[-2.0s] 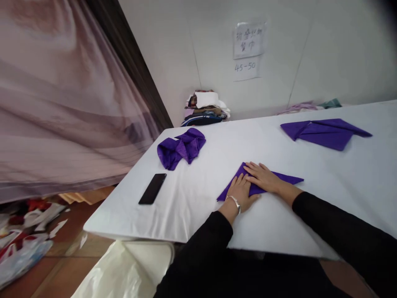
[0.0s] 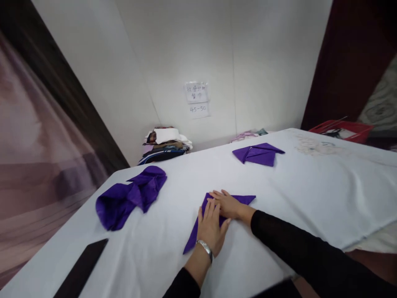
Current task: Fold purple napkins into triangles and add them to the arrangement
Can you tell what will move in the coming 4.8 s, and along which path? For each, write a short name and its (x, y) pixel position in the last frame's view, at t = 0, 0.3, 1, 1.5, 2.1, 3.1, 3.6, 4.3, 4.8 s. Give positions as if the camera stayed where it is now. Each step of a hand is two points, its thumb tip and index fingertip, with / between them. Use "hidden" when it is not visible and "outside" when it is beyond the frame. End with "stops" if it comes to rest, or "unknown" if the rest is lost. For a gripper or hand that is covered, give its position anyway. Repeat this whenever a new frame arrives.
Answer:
left hand: (225, 220)/(218, 205) (223, 222)/(210, 205) (227, 212)/(214, 196) (226, 213)/(211, 200) (225, 213)/(211, 200) (185, 225)/(187, 215) (212, 212)/(207, 200) (220, 213)/(212, 200) (195, 216)/(190, 205)
right hand: (213, 212)/(207, 200) (212, 212)/(206, 199) (212, 211)/(206, 200) (217, 206)/(214, 193) (233, 194)/(232, 183) (212, 212)/(209, 196) stops

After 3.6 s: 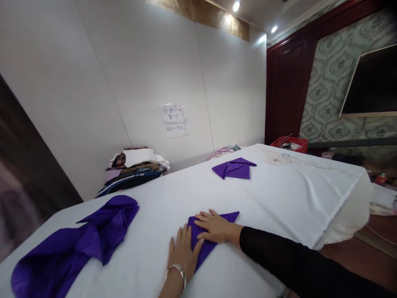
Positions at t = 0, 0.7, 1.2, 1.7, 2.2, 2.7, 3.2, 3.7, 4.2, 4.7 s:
left hand: (198, 243)/(191, 229) (207, 242)/(196, 227) (178, 252)/(171, 240) unknown

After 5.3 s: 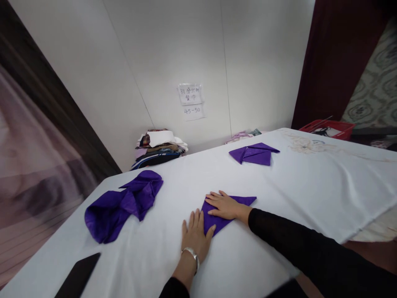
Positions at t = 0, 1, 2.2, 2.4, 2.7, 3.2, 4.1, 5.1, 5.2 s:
left hand: (212, 226)/(201, 212) (201, 228)/(195, 216) (206, 231)/(194, 217) (223, 224)/(210, 208) stops

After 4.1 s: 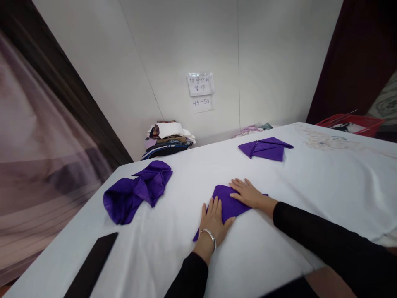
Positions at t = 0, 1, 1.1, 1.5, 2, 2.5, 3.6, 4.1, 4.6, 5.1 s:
left hand: (230, 217)/(220, 200) (232, 217)/(220, 201) (231, 217)/(220, 201) (232, 217)/(220, 201) (230, 218)/(220, 201) (210, 226)/(199, 211) (205, 223)/(199, 210) (226, 211)/(212, 198) (223, 211)/(212, 198) (217, 222)/(212, 208)
right hand: (231, 197)/(228, 185) (222, 206)/(216, 194) (223, 203)/(218, 191) (224, 200)/(220, 188) (218, 207)/(212, 195) (218, 208)/(213, 194) (210, 209)/(206, 196) (215, 202)/(209, 191) (257, 187)/(252, 180) (245, 222)/(233, 208)

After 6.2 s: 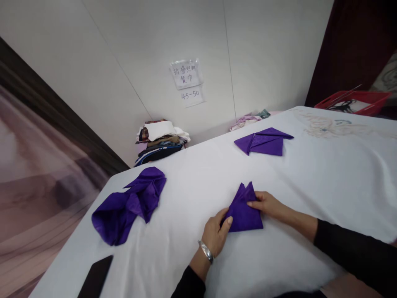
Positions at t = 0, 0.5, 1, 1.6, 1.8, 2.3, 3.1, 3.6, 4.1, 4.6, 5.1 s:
purple cloth napkin: (244, 214) (242, 212) (241, 211) (241, 212) (241, 212) (240, 211) (242, 215) (241, 214) (242, 212) (238, 211) (237, 208)
left hand: (230, 218)/(230, 209) (227, 214)/(222, 203) (222, 214)/(219, 202) (222, 215)/(220, 203) (221, 217)/(219, 205) (224, 215)/(222, 203) (254, 226)/(238, 201) (238, 257)/(220, 228) (253, 228)/(234, 204) (240, 235)/(228, 215) (232, 229)/(225, 214)
right hand: (247, 206)/(245, 205) (246, 193)/(242, 183) (245, 191)/(240, 180) (244, 187)/(241, 182) (243, 187)/(241, 184) (244, 186)/(241, 184) (232, 196)/(226, 185) (233, 192)/(229, 182) (232, 192)/(228, 182) (230, 187)/(227, 177) (232, 183)/(230, 173)

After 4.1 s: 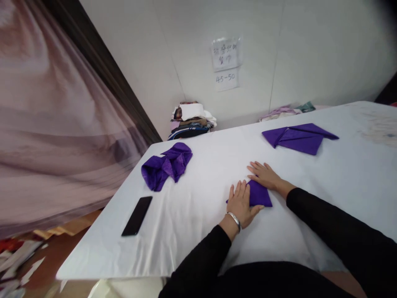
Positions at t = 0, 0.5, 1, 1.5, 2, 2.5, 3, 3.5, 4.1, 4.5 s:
purple cloth napkin: (254, 195) (251, 193) (250, 191) (250, 189) (250, 190) (253, 190) (233, 188) stops
left hand: (262, 207)/(249, 185) (248, 212)/(241, 194) (241, 206)/(237, 193) (248, 203)/(245, 188) (246, 203)/(244, 188) (240, 199)/(244, 189) (226, 184)/(225, 186) (233, 192)/(231, 181) (239, 197)/(231, 183) (234, 197)/(232, 187)
right hand: (249, 176)/(247, 168) (248, 171)/(247, 163) (250, 168)/(250, 160) (250, 162)/(251, 155) (249, 168)/(246, 160) (265, 183)/(249, 177) (253, 189)/(247, 176) (240, 197)/(234, 183) (248, 197)/(243, 182) (261, 190)/(251, 183)

